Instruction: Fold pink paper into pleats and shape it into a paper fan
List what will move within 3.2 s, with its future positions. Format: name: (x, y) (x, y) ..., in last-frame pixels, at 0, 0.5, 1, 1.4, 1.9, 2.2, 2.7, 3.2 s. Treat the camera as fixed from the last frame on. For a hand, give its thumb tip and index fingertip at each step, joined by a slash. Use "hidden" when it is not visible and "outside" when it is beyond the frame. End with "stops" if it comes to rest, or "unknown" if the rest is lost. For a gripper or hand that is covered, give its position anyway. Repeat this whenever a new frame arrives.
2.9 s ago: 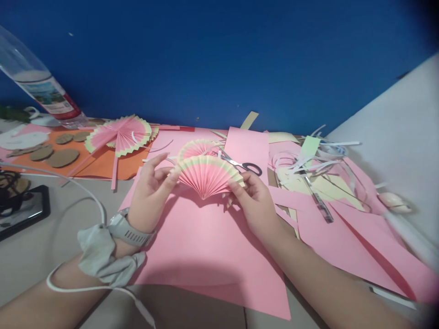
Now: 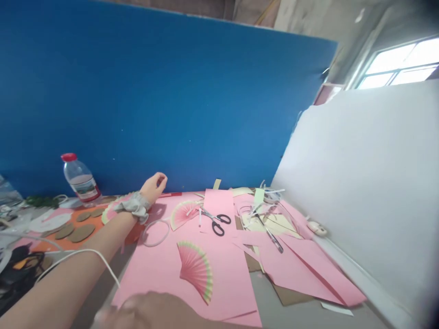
pink pleated paper fan with yellow edge: (196, 269) (196, 269) (196, 269) (197, 242) (218, 267) stops
black-handled scissors: (216, 220) (216, 220) (216, 220) (216, 220) (210, 215) (218, 213) (226, 218) (226, 218)
white cable: hidden outside (42, 262) stops
left hand: (167, 177)/(167, 173) (172, 183)/(171, 180) (169, 225)/(173, 215) (182, 253)/(181, 233) (175, 246)/(168, 226) (177, 247)/(178, 229) (174, 241)/(176, 229) (172, 237)/(174, 227)

